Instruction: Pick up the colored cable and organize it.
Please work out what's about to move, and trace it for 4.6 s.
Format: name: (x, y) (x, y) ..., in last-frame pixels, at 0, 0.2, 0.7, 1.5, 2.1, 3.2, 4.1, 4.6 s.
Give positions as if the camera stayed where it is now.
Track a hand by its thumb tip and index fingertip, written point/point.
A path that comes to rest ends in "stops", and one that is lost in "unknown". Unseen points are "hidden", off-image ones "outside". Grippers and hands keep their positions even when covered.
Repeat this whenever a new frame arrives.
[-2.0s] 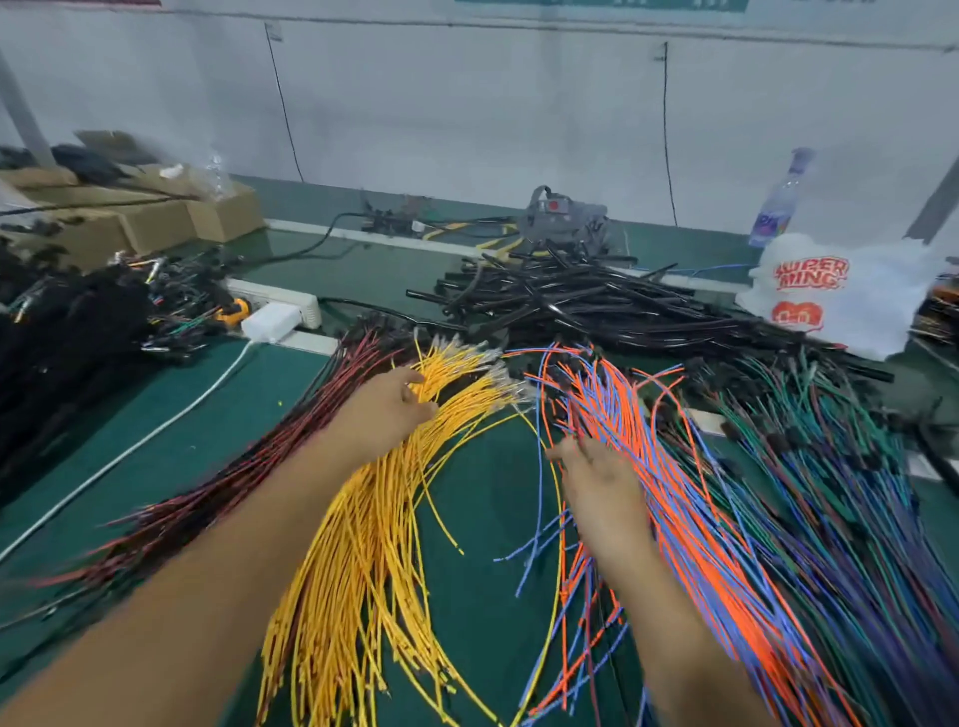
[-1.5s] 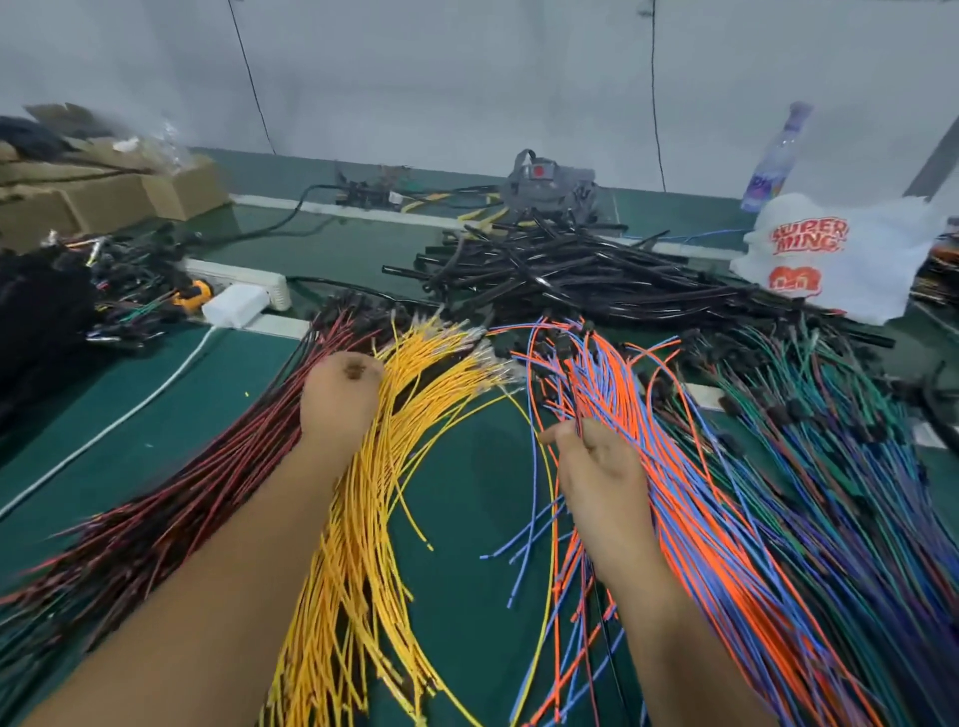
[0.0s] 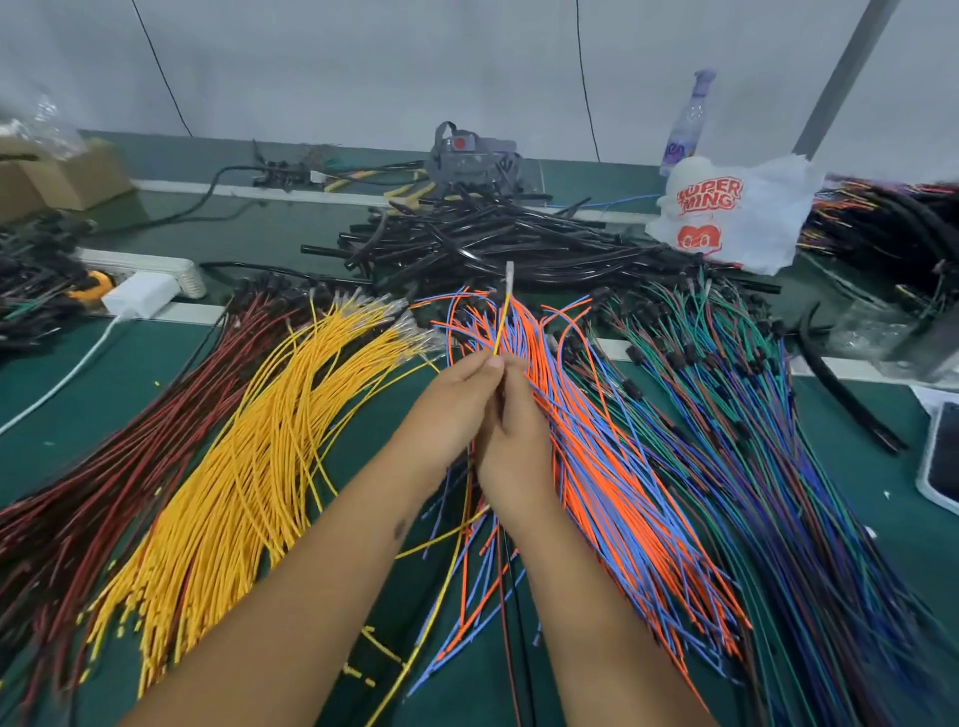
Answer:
multicolored wire bundle: (489, 420) (459, 393) (376, 440) (437, 445) (383, 441) (534, 429) stops
left hand: (498, 358)/(527, 374) (422, 315)/(440, 320) (383, 360)/(400, 369) (431, 353)/(458, 358) (404, 346)/(416, 369) (547, 381)/(557, 420) stops
right hand: (475, 386)/(467, 378) (444, 400)/(432, 407) (475, 364)/(460, 379) (485, 355)/(496, 366) (420, 473)/(425, 506) (639, 423)/(656, 431) (739, 349)/(728, 356) (762, 341)/(750, 343)

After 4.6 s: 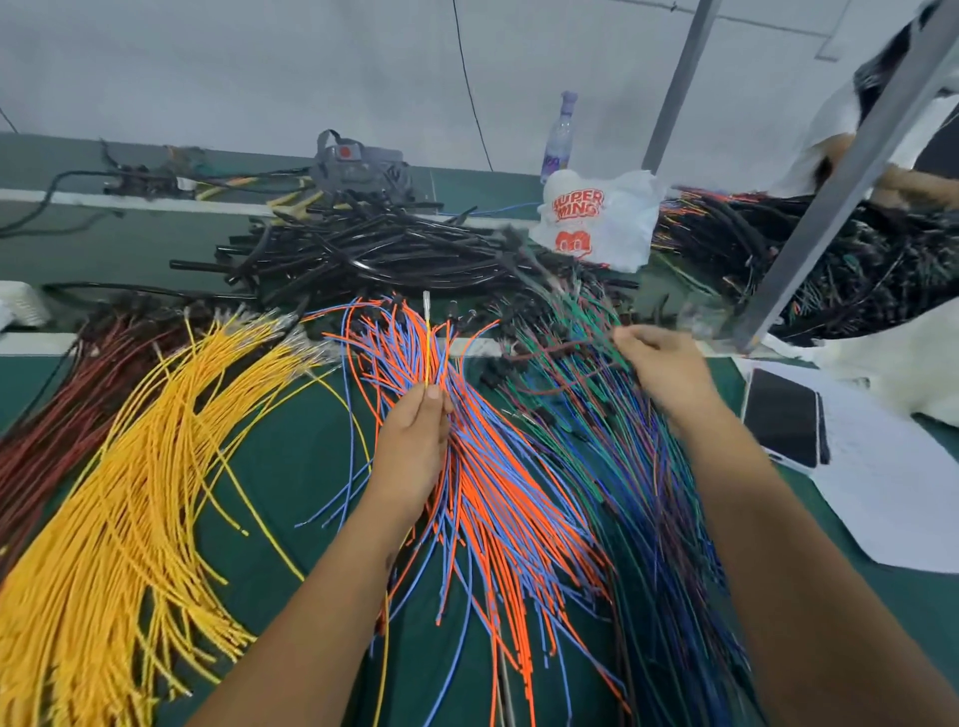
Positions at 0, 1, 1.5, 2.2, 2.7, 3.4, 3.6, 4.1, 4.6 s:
multicolored wire bundle: (424, 427) (425, 431) (413, 440) (330, 461) (348, 463) (336, 472) stops
left hand: (434, 385)/(448, 419) (434, 386)/(447, 421) (421, 385)/(436, 411) (327, 367)/(333, 382) (346, 404)/(360, 418) (336, 407)/(350, 431) stops
right hand: (614, 331)/(607, 333) (654, 256)/(653, 260) (635, 354)/(636, 369) (516, 369)/(510, 381) (511, 372)/(507, 389) (516, 360)/(511, 386) (594, 256)/(587, 285) (720, 77)/(709, 62) (559, 329)/(559, 310)

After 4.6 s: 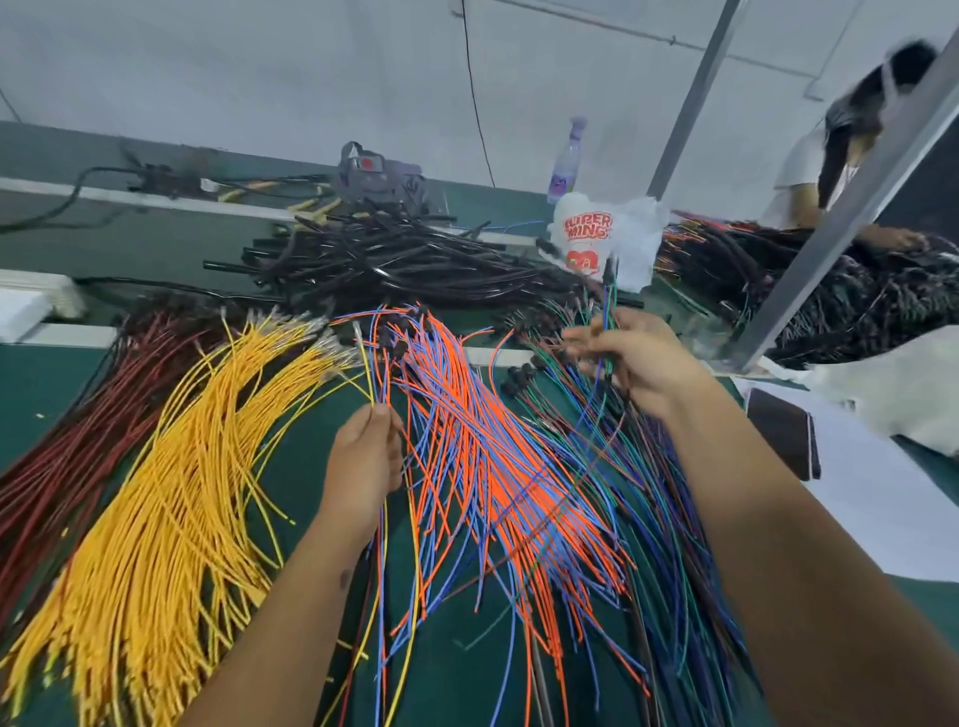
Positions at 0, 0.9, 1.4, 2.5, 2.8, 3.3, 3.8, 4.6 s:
multicolored wire bundle: (381, 465) (410, 430) (403, 437) (349, 437) (361, 420) (399, 421) (407, 418) (488, 367)
left hand: (379, 405)/(396, 431) (417, 365)/(436, 391) (404, 359)/(415, 386) (334, 314)/(377, 326) (353, 340)/(388, 340) (399, 355)/(427, 356) (421, 359)/(423, 394) (432, 398)/(425, 429)
right hand: (584, 344)/(586, 327) (641, 343)/(620, 359) (765, 258)/(763, 293) (419, 284)/(403, 285) (373, 332)/(366, 351) (401, 338)/(421, 368) (421, 283)/(384, 305) (473, 329)/(464, 366)

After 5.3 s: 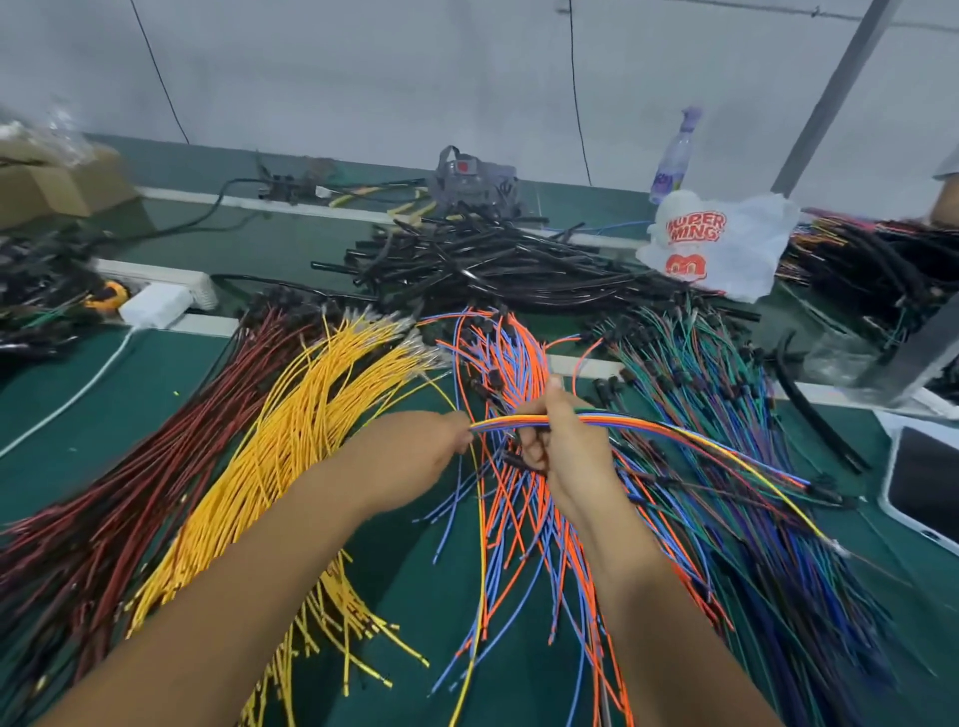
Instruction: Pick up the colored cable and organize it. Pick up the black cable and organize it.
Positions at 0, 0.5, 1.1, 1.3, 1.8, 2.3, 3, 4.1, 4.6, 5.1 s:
multicolored wire bundle: (599, 420) (612, 424) (596, 434) (602, 436) (610, 441) (622, 433) (634, 434) (629, 451) (629, 444) (631, 455)
black cable sleeve: hidden hidden (424, 296) (421, 287) (398, 276) (316, 399) (360, 434) (345, 434) (310, 441) (325, 443)
left hand: (457, 433)/(455, 441) (479, 408)/(469, 433) (422, 315)/(432, 319) (424, 297)/(423, 302) (378, 211)/(381, 183) (400, 369)/(395, 366) (471, 412)/(476, 432) (470, 424)/(467, 429) (460, 418)/(462, 416) (464, 423)/(465, 412)
right hand: (546, 378)/(518, 413) (494, 397)/(500, 415) (496, 398)/(504, 409) (492, 400)/(502, 414) (494, 397)/(502, 415) (503, 388)/(510, 407) (497, 394)/(505, 409) (475, 411)/(472, 416) (494, 404)/(493, 407) (485, 409)/(484, 412)

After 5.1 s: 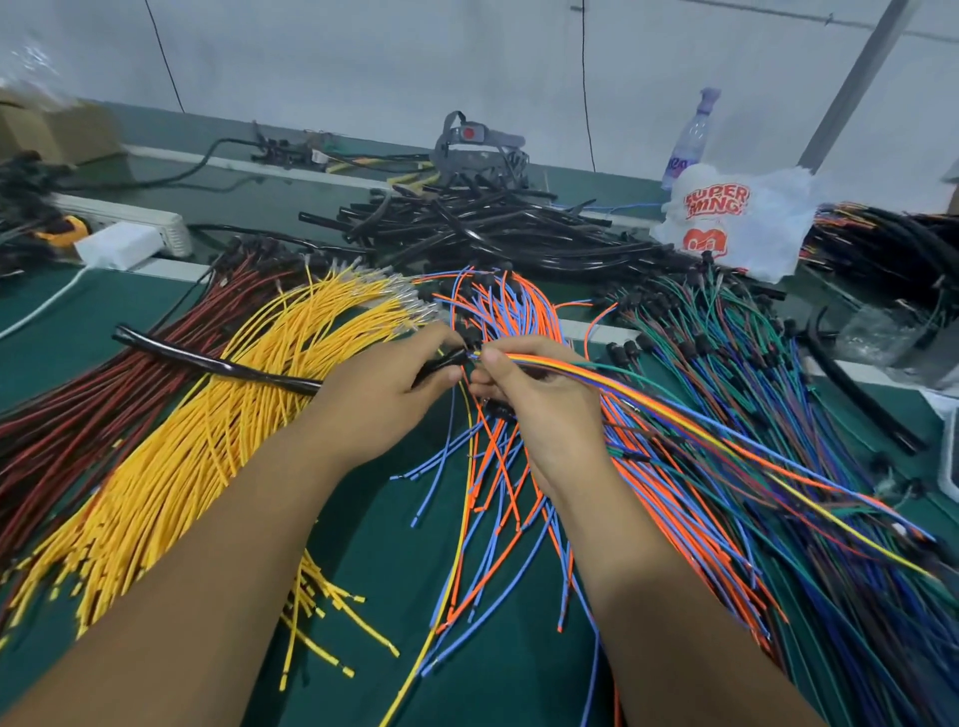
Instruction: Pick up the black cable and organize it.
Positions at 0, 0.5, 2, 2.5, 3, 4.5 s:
multicolored wire bundle: (659, 408) (650, 402) hidden hidden (594, 367) (533, 361)
black cable sleeve: (292, 384) (293, 356) (286, 376) (319, 390) (271, 375) (268, 405)
left hand: (460, 371)/(462, 358) (462, 378)/(475, 361) (462, 365)/(440, 374) (479, 364)/(492, 340) (459, 375)/(430, 382) (474, 364)/(450, 363)

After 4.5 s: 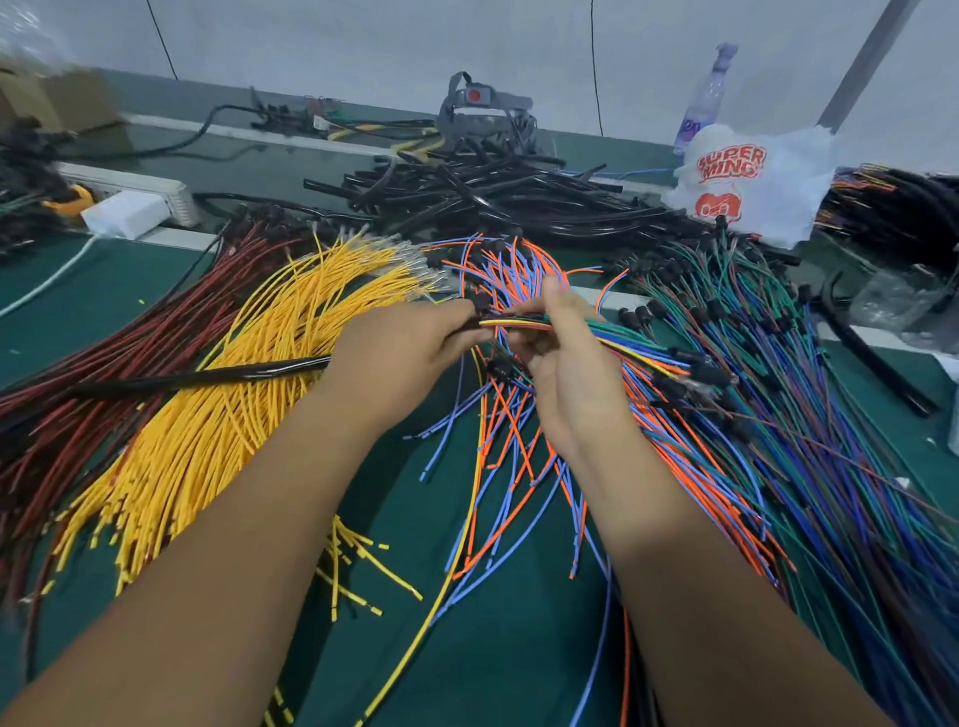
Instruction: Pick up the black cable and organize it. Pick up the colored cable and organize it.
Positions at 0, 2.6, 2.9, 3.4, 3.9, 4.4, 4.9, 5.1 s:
multicolored wire bundle: (547, 324) (436, 339) (362, 247) outside hidden hidden hidden hidden
black cable sleeve: (285, 369) (362, 355) (342, 253) outside hidden hidden hidden hidden
green and blue wires with black connectors: (645, 413) (645, 413) (645, 413) (645, 413) (645, 413) (637, 417) (655, 343) (634, 325)
red and black wire: hidden hidden hidden hidden (121, 392) (66, 377) (221, 327) (301, 343)
left hand: (488, 327)/(463, 327) (464, 345)/(452, 340) (352, 259)/(341, 285) outside (142, 303)/(151, 312) (79, 224)/(78, 240) (368, 276)/(372, 282) (479, 424)/(477, 418)
right hand: (544, 282)/(523, 311) (604, 274)/(565, 283) (610, 178)/(538, 187) (205, 271)/(134, 283) (319, 323)/(270, 329) (544, 392)/(533, 382) (556, 281)/(562, 295) (483, 296)/(465, 295)

